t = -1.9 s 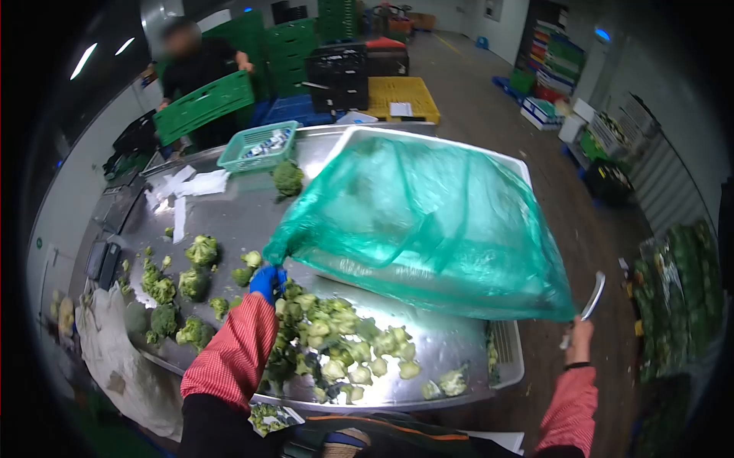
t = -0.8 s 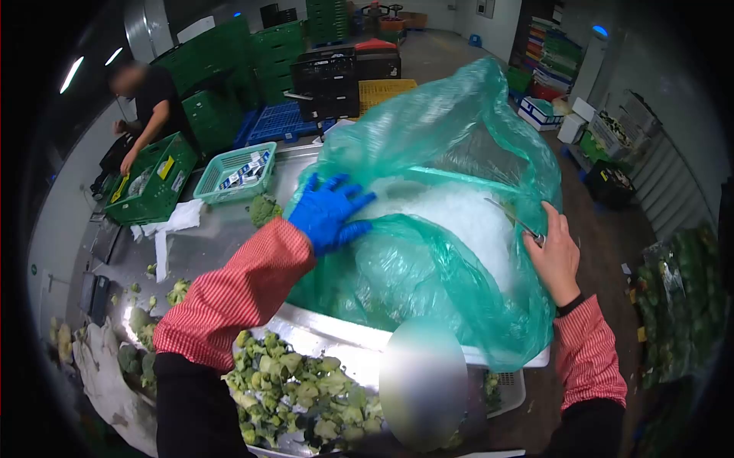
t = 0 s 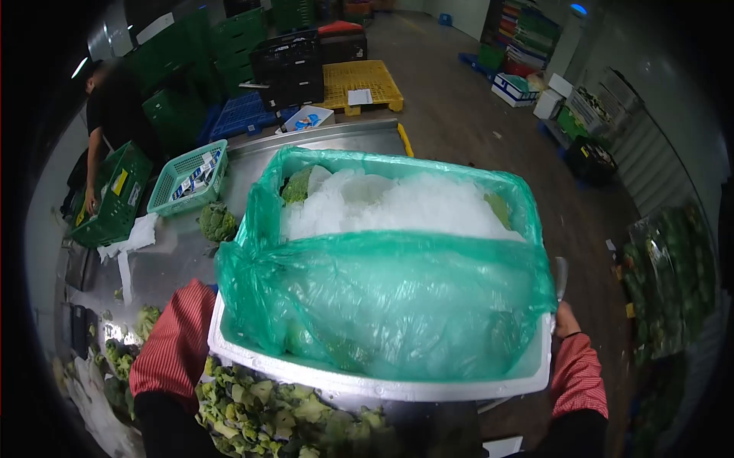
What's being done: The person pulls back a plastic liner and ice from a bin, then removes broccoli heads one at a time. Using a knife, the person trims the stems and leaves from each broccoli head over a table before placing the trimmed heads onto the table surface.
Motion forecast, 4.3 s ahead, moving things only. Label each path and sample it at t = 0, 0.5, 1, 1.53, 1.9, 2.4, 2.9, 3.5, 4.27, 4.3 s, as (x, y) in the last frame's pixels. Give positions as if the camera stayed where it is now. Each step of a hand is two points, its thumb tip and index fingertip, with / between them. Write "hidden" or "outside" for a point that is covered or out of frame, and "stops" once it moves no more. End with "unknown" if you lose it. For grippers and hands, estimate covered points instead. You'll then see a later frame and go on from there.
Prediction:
curved knife: (561, 286) (554, 328) (567, 381) (505, 232) (504, 189) (466, 159) (471, 276) (595, 350) (527, 422) (517, 428)
white sheet with crushed ice: (401, 208) (401, 208) (401, 208) (401, 208) (388, 259) (388, 274) (306, 235) (295, 231) stops
broccoli head: hidden hidden hidden hidden hidden hidden (372, 324) (372, 324) (376, 291) (355, 304)
left hand: (231, 249)/(230, 243) (246, 297)/(239, 288) (223, 371)/(231, 365) (317, 412)/(321, 407) (460, 384)/(428, 317) (398, 249)/(394, 252) (310, 262)/(325, 239) (417, 356)/(443, 336) (406, 363)/(412, 318) (369, 381)/(387, 339)
right hand: (551, 297)/(547, 304) (550, 358)/(553, 348) (554, 382)/(547, 389) (515, 253)/(524, 245) (478, 238)/(486, 246) (459, 225)/(462, 227) (467, 307)/(473, 302) (567, 362)/(565, 363) (515, 441)/(512, 431) (508, 446)/(503, 433)

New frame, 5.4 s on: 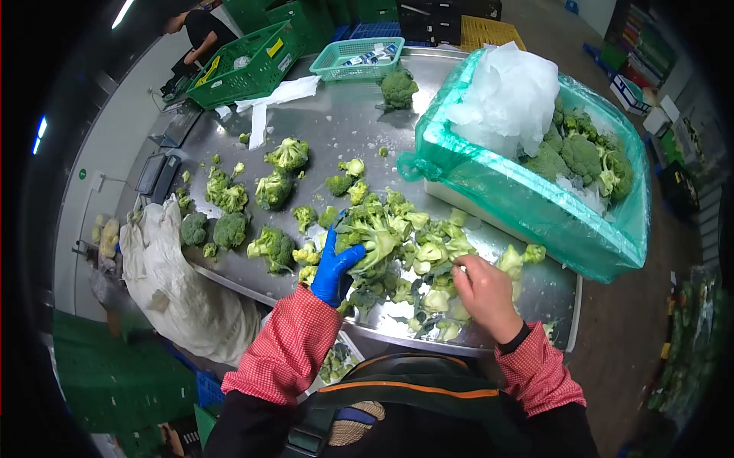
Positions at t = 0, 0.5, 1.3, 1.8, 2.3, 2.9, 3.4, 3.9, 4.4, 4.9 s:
curved knife: (445, 266) (389, 264) (398, 253) (539, 282) (589, 309) (567, 251) (483, 262) (438, 265) (427, 260) (408, 263)
broccoli head: (369, 235) (342, 253) (267, 219) hidden hidden (256, 226) stops
broccoli head: (580, 157) (580, 157) (580, 157) (586, 162) (576, 151) (477, 205) (422, 264) (380, 247) (355, 255) (350, 260)
left hand: (361, 250)/(349, 217) (346, 262)/(331, 234) (275, 222)/(252, 204) (597, 180)/(610, 143) (598, 174)/(603, 138) (483, 173)/(495, 187) (406, 258)/(410, 238) (381, 250)/(370, 206) (355, 250)/(346, 213) (352, 255)/(354, 219)
right hand: (458, 271)/(461, 267) (417, 266)/(422, 266) (388, 267)/(401, 243) (536, 294)/(536, 291) (583, 320)/(581, 320) (559, 276)/(552, 272) (492, 277)/(496, 277) (460, 277)/(470, 276) (440, 267)/(443, 265) (430, 265)/(437, 265)

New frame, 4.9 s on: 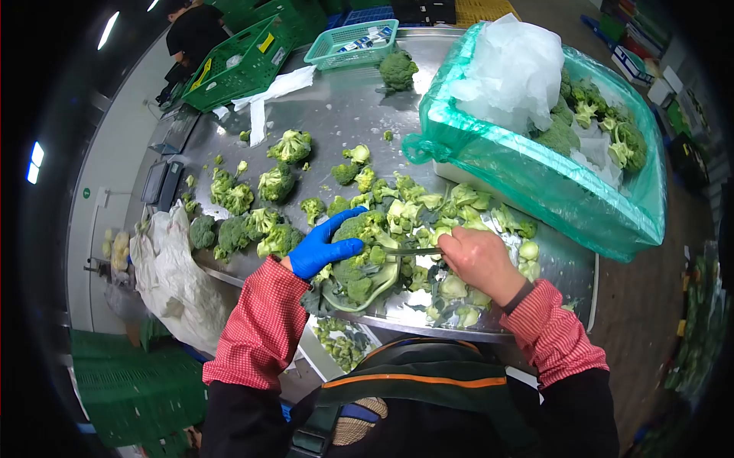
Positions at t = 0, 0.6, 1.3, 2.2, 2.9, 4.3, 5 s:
curved knife: (422, 251) (376, 294) (405, 189) (568, 267) (610, 284) (522, 245) (495, 212)
broccoli head: (361, 252) (367, 260) (362, 241) hidden (245, 201) stops
broccoli head: (626, 147) (626, 147) (626, 147) (628, 148) (585, 105) (435, 257) (413, 247)
left hand: (362, 247)/(362, 208) (347, 225)/(375, 232) (342, 256)/(343, 193) (633, 162)/(649, 135) (615, 86)/(613, 98) (427, 261)/(417, 228) (418, 265)/(390, 217)
right hand: (445, 251)/(452, 250) (395, 277)/(383, 257) (392, 221)/(392, 217) (567, 280)/(564, 284) (599, 293)/(601, 288) (527, 257)/(528, 256) (479, 232)/(490, 223)

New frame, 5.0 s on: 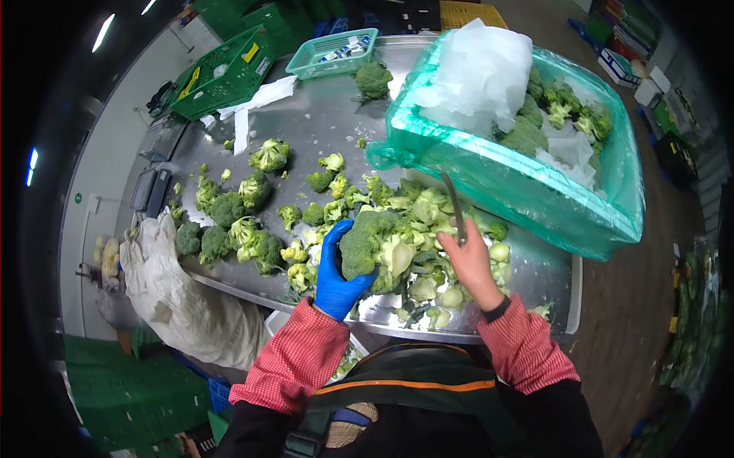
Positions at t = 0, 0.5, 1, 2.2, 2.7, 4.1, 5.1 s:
curved knife: (456, 214) (385, 223) (452, 234) (591, 268) (582, 278) (463, 253) (451, 230)
broccoli head: (376, 250) (356, 233) (253, 186) (260, 112) stops
broccoli head: (592, 121) (592, 121) (592, 121) (588, 116) (585, 95) (431, 255) (419, 242)
left hand: (377, 266)/(350, 221) (338, 247)/(314, 208) (231, 174)/(236, 175) (609, 134)/(610, 130) (609, 85)/(585, 65) (425, 238)/(434, 235) (441, 258)/(423, 209)
right hand: (440, 234)/(453, 225) (372, 252)/(379, 253) (440, 254)/(440, 254) (584, 274)/(581, 273) (570, 290)/(572, 290) (484, 268)/(494, 266) (449, 240)/(458, 234)

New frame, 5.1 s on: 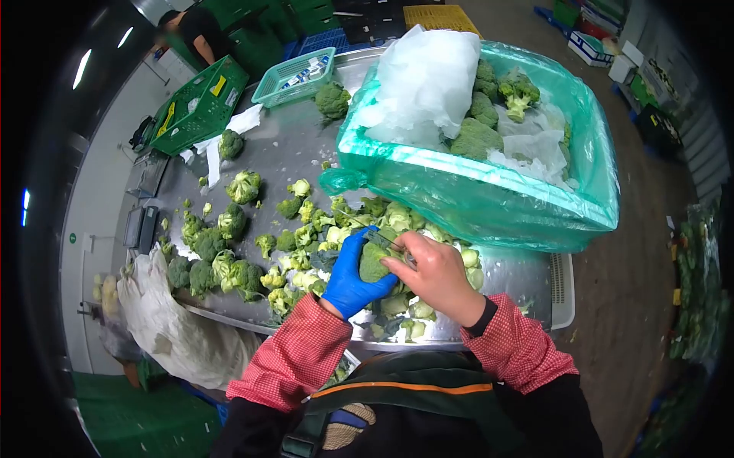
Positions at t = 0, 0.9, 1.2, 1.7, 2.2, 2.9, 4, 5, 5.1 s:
curved knife: (393, 250) (432, 259) (503, 259) (562, 272) (564, 265) (437, 237) (461, 247) (375, 242) (372, 248)
broccoli head: (382, 259) (200, 174) stops
broccoli head: (518, 94) (518, 94) (518, 94) (524, 99) (529, 86) (391, 258) (404, 268) (323, 253) (271, 236)
left hand: (393, 275)/(373, 229) (231, 185)/(239, 176) (530, 122)/(530, 95) (533, 104)/(538, 85) (520, 53)/(520, 64) (363, 254)/(385, 249) (399, 272)/(399, 253) (293, 264)/(283, 237) (248, 245)/(251, 242)
right hand: (391, 259)/(401, 252) (425, 276)/(430, 277) (494, 270)/(496, 271) (556, 278)/(556, 282) (545, 270)/(550, 263) (436, 259)/(434, 252) (474, 261)/(478, 257) (374, 279)/(374, 273) (373, 277)/(373, 271)

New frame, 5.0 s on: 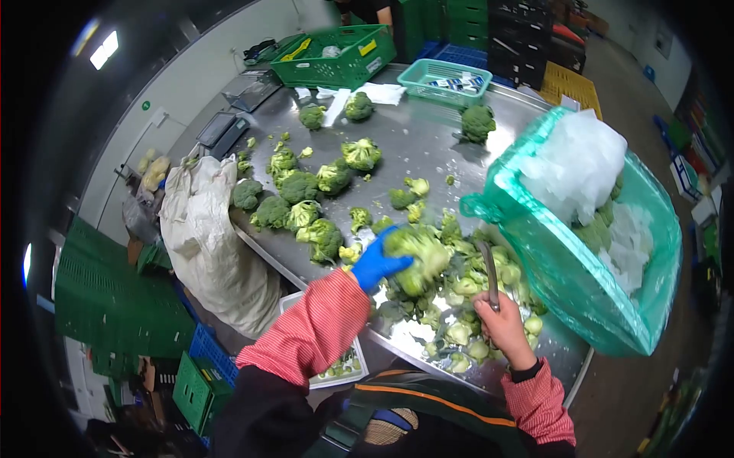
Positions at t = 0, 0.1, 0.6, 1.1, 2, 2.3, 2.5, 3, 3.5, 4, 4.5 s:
curved knife: (491, 278) (486, 282) (482, 330) (527, 364) (547, 391) (579, 398) (596, 392) (589, 392) (580, 393) (577, 340) (520, 330)
broccoli head: (415, 256) (366, 214) (334, 175) stops
broccoli head: (615, 181) (615, 181) (615, 181) (615, 181) (615, 181) (615, 181) (615, 181) (612, 167) (638, 178) (570, 242) (492, 307)
pile of broccoli stems and leaves: (464, 298) (464, 298) (476, 312) (508, 348) (541, 370) (559, 371) (561, 378) (561, 378) (561, 378) (561, 378) hidden
left hand: (409, 259)/(406, 228) (358, 213)/(357, 212) (439, 325)/(464, 279) (494, 380)/(521, 334) (545, 382)/(562, 341) (578, 400)/(591, 368) (616, 367)/(619, 358) (615, 187)/(622, 169) (638, 185)/(648, 170) (569, 228)/(570, 232) (493, 309)/(476, 290)
right hand: (475, 309)/(475, 304) (475, 308)/(475, 301) (480, 355)/(501, 329) (523, 381)/(545, 356) (553, 406)/(553, 404) (580, 408)/(585, 405) (589, 400)/(590, 401) (587, 390)/(589, 389) (581, 394)/(585, 389) (567, 356)/(568, 351) (522, 344)/(525, 346)

